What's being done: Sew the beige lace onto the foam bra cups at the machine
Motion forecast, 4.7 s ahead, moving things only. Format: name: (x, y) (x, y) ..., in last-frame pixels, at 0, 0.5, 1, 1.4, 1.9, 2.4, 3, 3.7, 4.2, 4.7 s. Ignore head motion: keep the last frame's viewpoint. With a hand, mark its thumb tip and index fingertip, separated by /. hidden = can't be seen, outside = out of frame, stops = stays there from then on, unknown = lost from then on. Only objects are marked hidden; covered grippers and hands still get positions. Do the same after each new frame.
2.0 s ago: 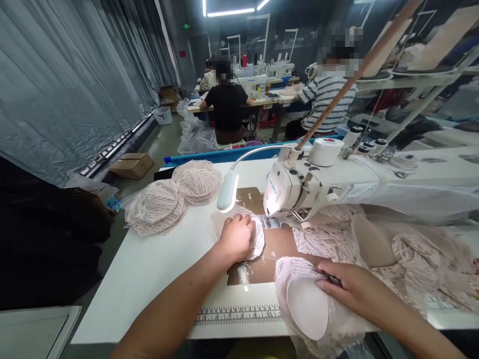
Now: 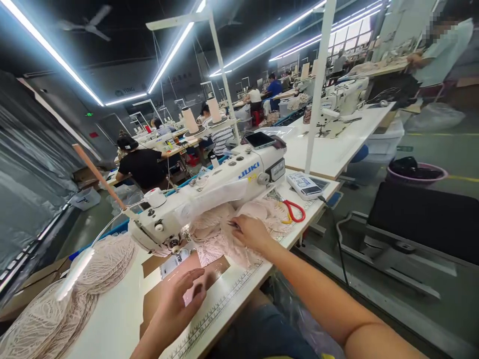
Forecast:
dark metal thread snips: (235, 226) (242, 233) (244, 231) (240, 222) (240, 224) (244, 226) (142, 317) (206, 268) (214, 263) (214, 263)
beige lace bra cup: hidden (239, 241) (237, 239) (231, 238) (205, 258) (172, 308) outside outside outside hidden
beige lace bra cup: hidden (236, 233) (235, 232) (228, 232) (200, 252) (159, 288) (104, 338) (114, 332) (138, 321) outside
left hand: (203, 291)/(205, 274) (233, 226)/(234, 227) (227, 218)/(226, 220) (226, 221)/(228, 221) (197, 248)/(204, 262) unknown
right hand: (236, 231)/(233, 223) (238, 235)/(235, 230) (247, 235)/(234, 225) (233, 221)/(226, 224) (234, 226)/(231, 226) (233, 230)/(231, 224) (136, 322)/(137, 324) (196, 275)/(197, 270) (163, 344)/(174, 345) unknown

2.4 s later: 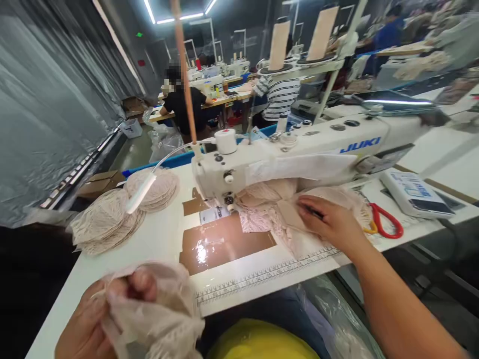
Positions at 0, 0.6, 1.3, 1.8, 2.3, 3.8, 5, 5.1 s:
dark metal thread snips: (314, 212) (198, 253) (254, 234) (265, 235) stops
beige lace bra cup: (232, 268) (174, 304) (171, 310) (208, 307) hidden (212, 287) (210, 269) (208, 269)
beige lace bra cup: (222, 242) (180, 255) (188, 253) (198, 253) (133, 268) stops
right hand: (303, 212)/(297, 204) (190, 260)/(186, 258) (242, 238)/(240, 233) (215, 293)/(221, 294) unknown

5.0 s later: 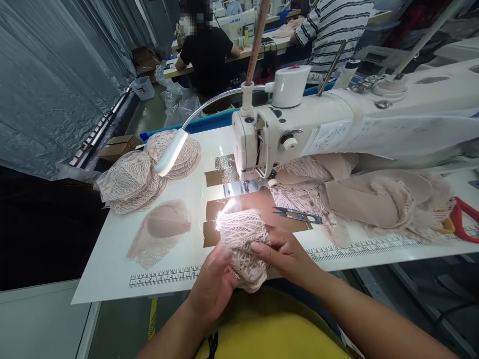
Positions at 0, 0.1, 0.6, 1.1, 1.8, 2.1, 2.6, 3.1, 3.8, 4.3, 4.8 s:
beige lace bra cup: (244, 246) (240, 246) (250, 246) (238, 272) (236, 256) (234, 253) (239, 257) (207, 210) (232, 194) (234, 200) (236, 193)
left hand: (229, 250)/(241, 229) (239, 254)/(241, 227) (222, 315)/(215, 321) (200, 269)/(209, 254) (231, 259)/(233, 247) (231, 240)/(233, 246) (237, 241)/(236, 249) (189, 203)/(188, 212) (253, 210)/(249, 215) (247, 203)/(250, 197) (245, 197)/(250, 192)
right hand: (255, 245)/(269, 262) (252, 247)/(270, 262) (261, 239)/(269, 240) (254, 279)/(262, 273) (238, 246)/(242, 252) (239, 239)/(239, 240) (241, 239)/(248, 247) (264, 216)/(261, 219) (259, 207)/(252, 208) (260, 202)/(251, 201) (260, 199)/(251, 199)

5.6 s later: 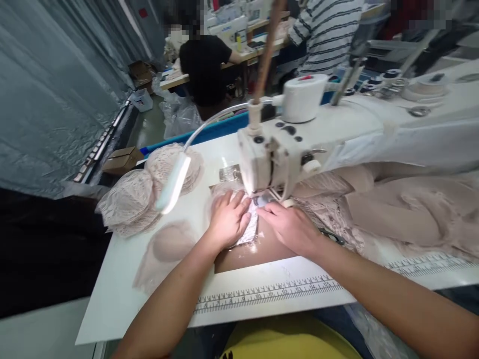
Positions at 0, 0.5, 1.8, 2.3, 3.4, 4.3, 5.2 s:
beige lace bra cup: (234, 216) (170, 246) stops
beige lace bra cup: (165, 254) (162, 256) (322, 255) (251, 290) (251, 307) (265, 322) (272, 310)
left hand: (249, 214)/(251, 200) (162, 240)/(161, 243) (214, 294)/(204, 247) (221, 307)/(235, 279) (218, 280)/(234, 280) (268, 329)/(265, 310) (266, 280)/(263, 291)
right hand: (273, 217)/(257, 211) (266, 221)/(255, 216) (299, 310)/(294, 304) (281, 279)/(293, 284) (269, 313)/(270, 308) (267, 293)/(274, 302) (269, 280)/(269, 280)

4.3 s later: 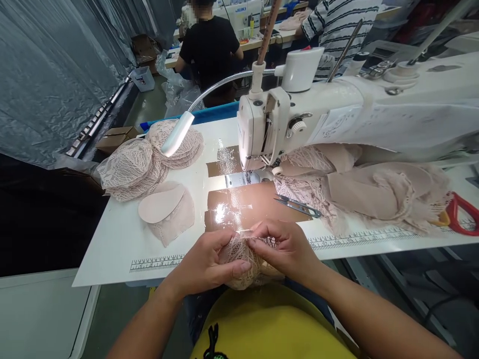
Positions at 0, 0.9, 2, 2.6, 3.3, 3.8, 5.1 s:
beige lace bra cup: (245, 261) (252, 250) (227, 188) (230, 190) (225, 188) (236, 217) (239, 206)
left hand: (247, 263)/(247, 254) (250, 228)/(246, 239) (253, 194)/(255, 197) (248, 188)/(250, 185) (234, 185)/(240, 175) (237, 203)/(241, 193) (242, 203)/(250, 197)
right hand: (250, 239)/(255, 247) (252, 227)/(253, 230) (260, 197)/(254, 197) (260, 187)/(251, 186) (264, 191)/(251, 188) (262, 193)/(251, 193) (263, 191)/(259, 196)

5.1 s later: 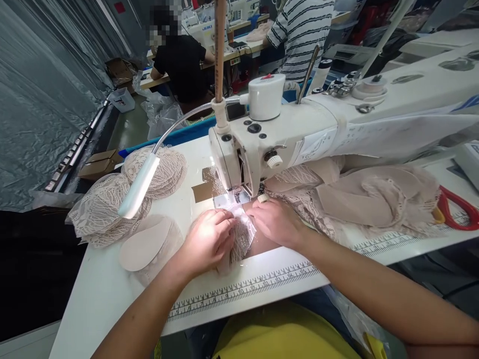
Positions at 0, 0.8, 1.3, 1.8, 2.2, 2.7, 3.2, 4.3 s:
beige lace bra cup: (231, 236) (220, 235) (217, 233) (215, 229) (215, 225) (210, 212) (204, 204) (223, 236)
left hand: (232, 234)/(240, 224) (239, 240)/(245, 235) (226, 240)/(243, 219) (226, 233)/(239, 213) (223, 224)/(239, 207) (228, 215)/(238, 208) (226, 209)/(239, 205) (232, 221)/(237, 219)
right hand: (254, 213)/(250, 219) (271, 234)/(254, 230) (266, 235)/(257, 238) (261, 230)/(252, 230) (256, 223)/(252, 226) (253, 212)/(247, 214) (251, 211)/(242, 206) (255, 209)/(247, 208)

